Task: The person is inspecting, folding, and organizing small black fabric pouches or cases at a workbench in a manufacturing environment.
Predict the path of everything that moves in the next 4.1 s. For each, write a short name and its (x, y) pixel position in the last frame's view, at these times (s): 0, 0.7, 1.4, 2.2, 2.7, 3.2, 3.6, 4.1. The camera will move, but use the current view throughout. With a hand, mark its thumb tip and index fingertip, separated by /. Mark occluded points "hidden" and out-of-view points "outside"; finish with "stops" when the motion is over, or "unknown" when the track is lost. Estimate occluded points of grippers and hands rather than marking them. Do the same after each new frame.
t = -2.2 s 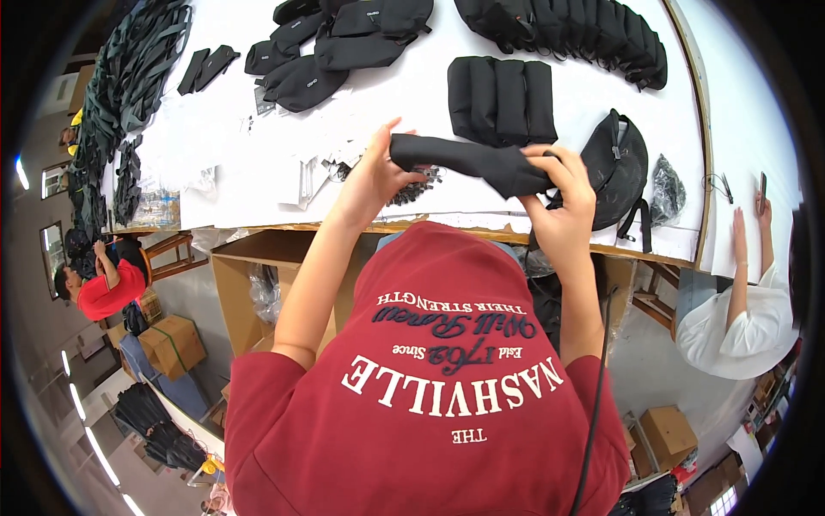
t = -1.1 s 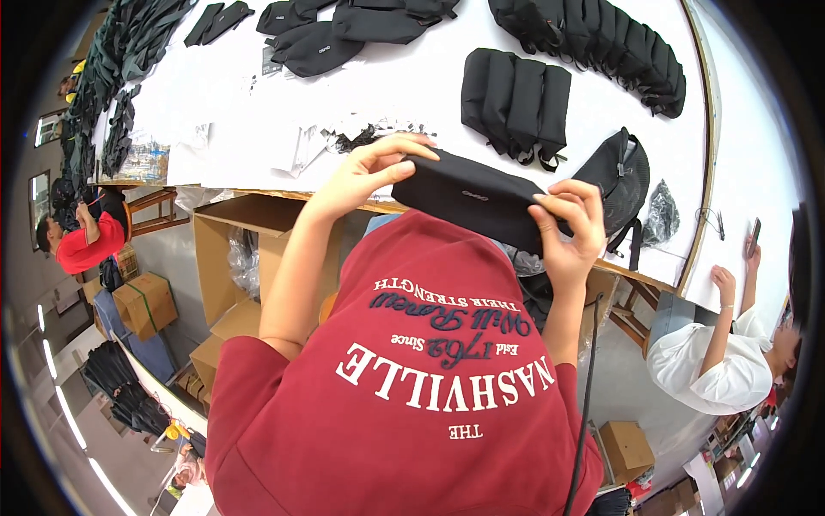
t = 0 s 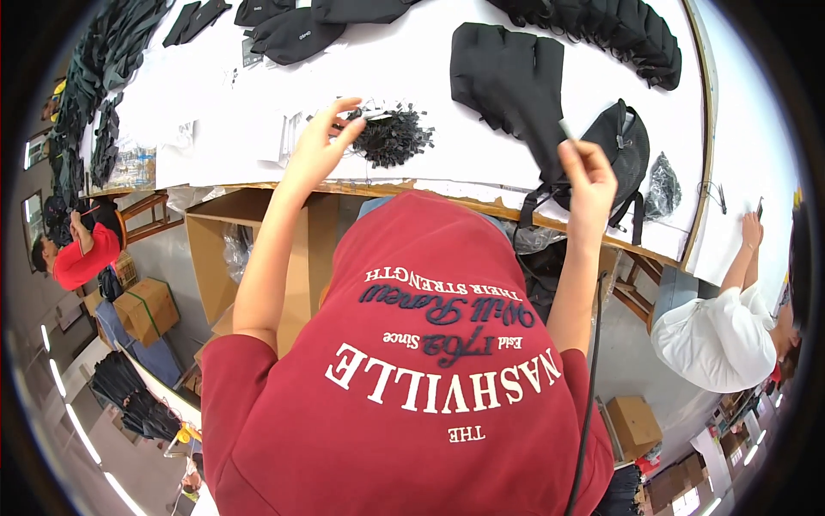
black fabric pouch: (531, 110) (569, 83) stops
dark folded hang tag: hidden hidden hidden (277, 115) (423, 160) (414, 202) (431, 176) (468, 136)
thin black tag string: hidden (343, 130) (445, 155) (471, 134) (453, 149) (435, 167) (437, 144) (481, 147)
left hand: (365, 130)/(363, 111) (345, 125)/(340, 124) (419, 181)/(413, 182) (295, 119)/(273, 108) (432, 160)/(432, 145) (422, 160)/(430, 168) (429, 137)/(427, 138) (332, 15)/(297, 20)
right hand: (562, 146)/(563, 145) (576, 101)/(584, 103) (499, 105)/(476, 108) (476, 150)/(464, 163) (454, 155)/(458, 162) (442, 174)/(446, 167) (446, 149)/(444, 156) (475, 153)/(472, 160)

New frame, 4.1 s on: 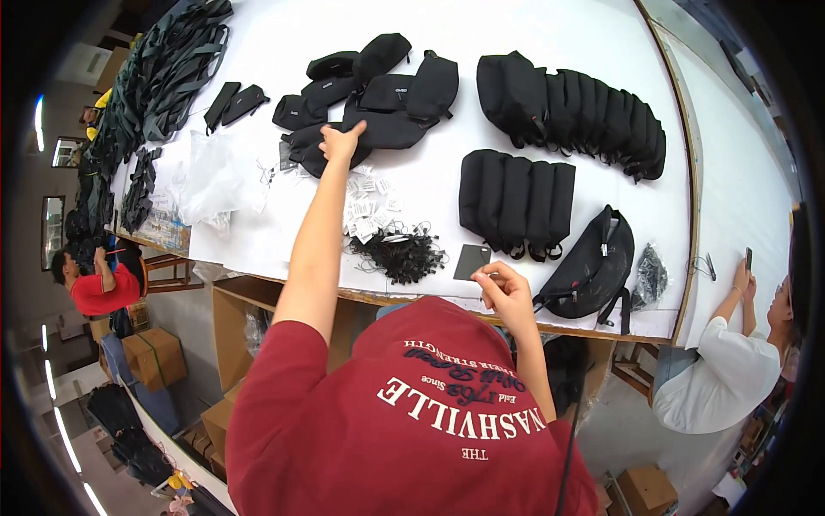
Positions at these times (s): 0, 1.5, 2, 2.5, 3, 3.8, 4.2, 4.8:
black fabric pouch: (384, 130) (423, 247) (420, 252) (422, 255) (419, 270) (419, 308) (419, 337) (422, 340)
dark folded hang tag: (472, 262) hidden hidden hidden (462, 293) (463, 333) (477, 346) (477, 346)
thin black tag string: (482, 271) hidden hidden hidden (440, 289) (459, 308) (472, 320) (474, 324)
left hand: (358, 127)/(327, 127) (436, 288)/(433, 282) (427, 287)/(434, 281) (429, 293)/(430, 285) (424, 287)/(427, 282) (448, 305)/(448, 301) (458, 323)/(456, 318) (462, 330)/(460, 326)
right hand: (477, 277)/(475, 282) (451, 283)/(446, 286) (438, 293)/(434, 294) (444, 297)/(441, 291) (464, 289)/(463, 281) (474, 308)/(469, 298) (489, 320)/(486, 308) (482, 323)/(485, 311)

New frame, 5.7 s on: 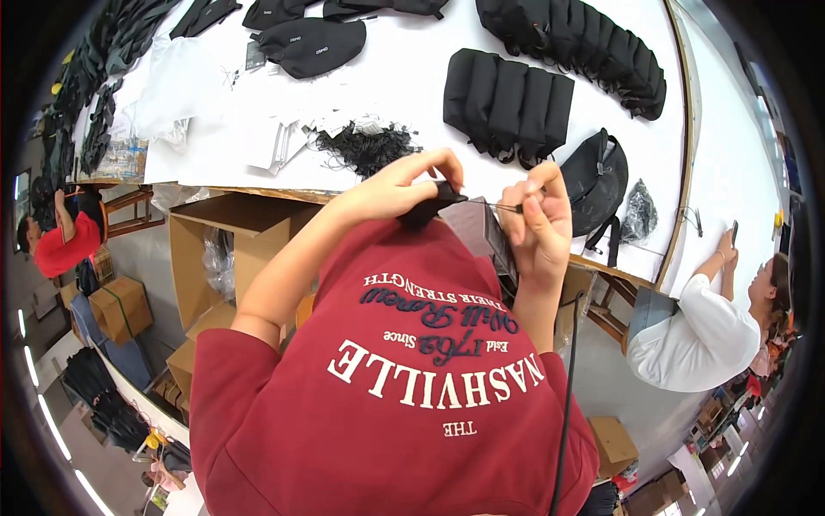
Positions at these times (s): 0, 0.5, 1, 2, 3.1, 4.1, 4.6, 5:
black fabric pouch: (423, 206) (405, 197) (407, 200) (408, 195) (398, 205) (431, 188) (448, 176) (435, 144)
dark folded hang tag: (485, 235) (509, 222) (503, 209) (517, 176) (516, 141) hidden hidden hidden
thin black tag string: (496, 205) (528, 210) (532, 208) (507, 161) hidden hidden hidden hidden
small white sachet: hidden hidden hidden hidden hidden (399, 118) (381, 81) (430, 132)
left hand: (433, 200)/(457, 190) (384, 197)/(385, 179) (389, 200)/(382, 190) (385, 201)/(378, 194) (385, 209)/(378, 196) (407, 121)/(407, 120) (374, 81)/(373, 75) (404, 116)/(364, 63)
right hand: (522, 196)/(524, 187) (574, 208)/(574, 202) (575, 208)/(574, 202) (541, 193)/(541, 163) (529, 140)/(513, 149) (455, 213)/(471, 206) (464, 206)/(475, 199) (458, 192)/(468, 184)

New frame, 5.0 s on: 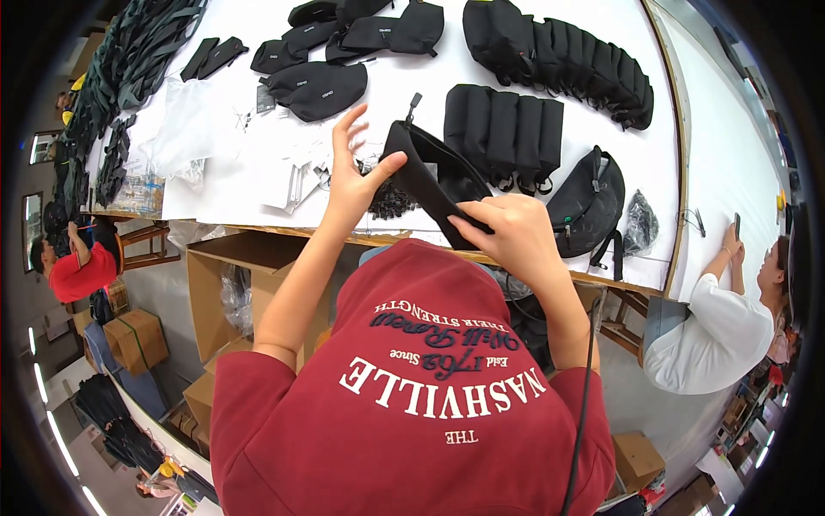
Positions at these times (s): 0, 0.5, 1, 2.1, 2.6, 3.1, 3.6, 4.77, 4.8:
black fabric pouch: (436, 181) (415, 157) (420, 155) (395, 153) (404, 163) (396, 149) (441, 176) (446, 273) (446, 273)
dark folded hang tag: hidden hidden hidden (475, 231) (462, 246) (470, 211) hidden hidden hidden
left hand: (406, 157)/(367, 109) (402, 149)/(405, 126) (414, 142)/(414, 122) (380, 118)/(395, 121) (403, 130)/(414, 135) (386, 122)/(402, 125) (382, 173)/(334, 120) (434, 249)/(435, 231) (437, 252)/(438, 235)
right hand: (460, 223)/(468, 216) (505, 194)/(489, 193) (484, 174)/(474, 177) (450, 228)/(453, 222) (445, 234)/(447, 228) (454, 225)/(460, 205) (485, 209)/(501, 172) (465, 254)/(477, 243) (464, 255)/(475, 245)

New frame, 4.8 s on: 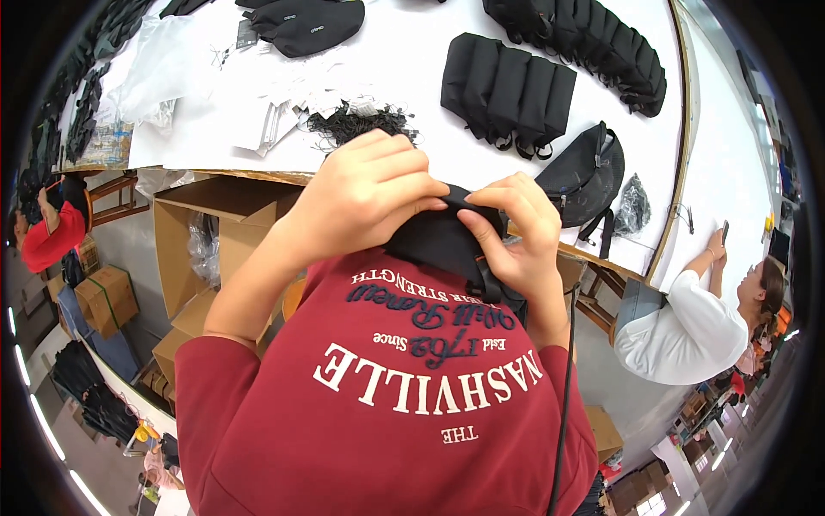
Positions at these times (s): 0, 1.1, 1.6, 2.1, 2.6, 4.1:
black fabric pouch: (441, 232) (409, 223) (405, 236) (400, 221) (493, 110) (586, 113)
left hand: (432, 207)/(437, 189) (372, 210)/(378, 197) (378, 226)/(371, 211) (365, 205)/(353, 198) (338, 123)/(340, 111) (393, 160)/(390, 148)
right hand: (462, 214)/(477, 204) (457, 256)/(458, 245) (458, 237)/(463, 223) (463, 230)/(466, 220) (542, 150)/(540, 145) (397, 159)/(394, 132)

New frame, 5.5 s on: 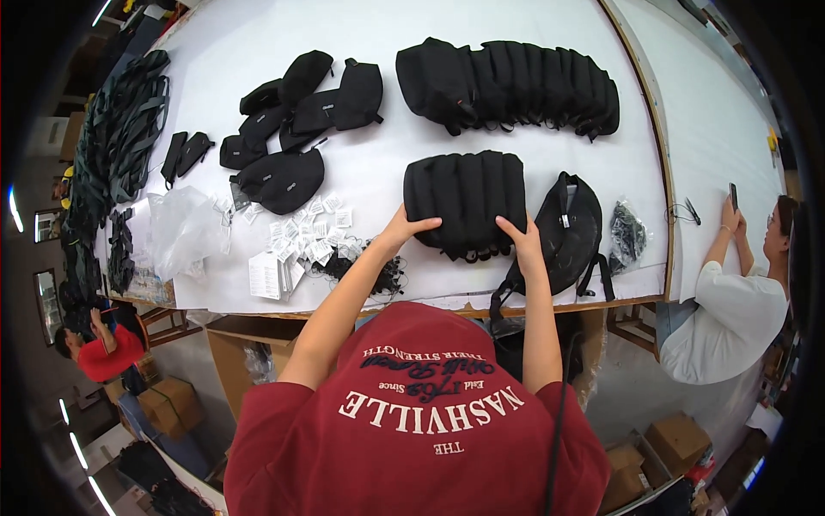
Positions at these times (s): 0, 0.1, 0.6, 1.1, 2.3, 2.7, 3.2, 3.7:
black fabric pouch: (494, 196) (500, 195) (552, 60) (529, 62) hidden hidden hidden hidden
black fabric pouch: (514, 196) (522, 193) (574, 51) (544, 48) hidden hidden hidden hidden
row of folded black pouches: (458, 201) (463, 198) (502, 53) (481, 57) (483, 71) stops
thin black tag string: hidden hidden hidden hidden (330, 218) (402, 260) (441, 266) (393, 285)
dark folded hang tag: hidden hidden hidden hidden hidden hidden (285, 273) (354, 291)
left hand: (440, 221)/(430, 198) (445, 223)/(430, 195) (494, 74)/(460, 59) (461, 72)/(431, 48) (332, 228)/(331, 229) (397, 275)/(394, 274) (285, 264)/(249, 253) (362, 295)/(360, 281)
right hand: (499, 220)/(504, 205) (505, 221)/(513, 206) (564, 77)/(582, 66) (543, 72)/(562, 65) (429, 251)/(422, 247) (414, 237)/(400, 240) (441, 264)/(438, 280) (399, 291)/(402, 290)

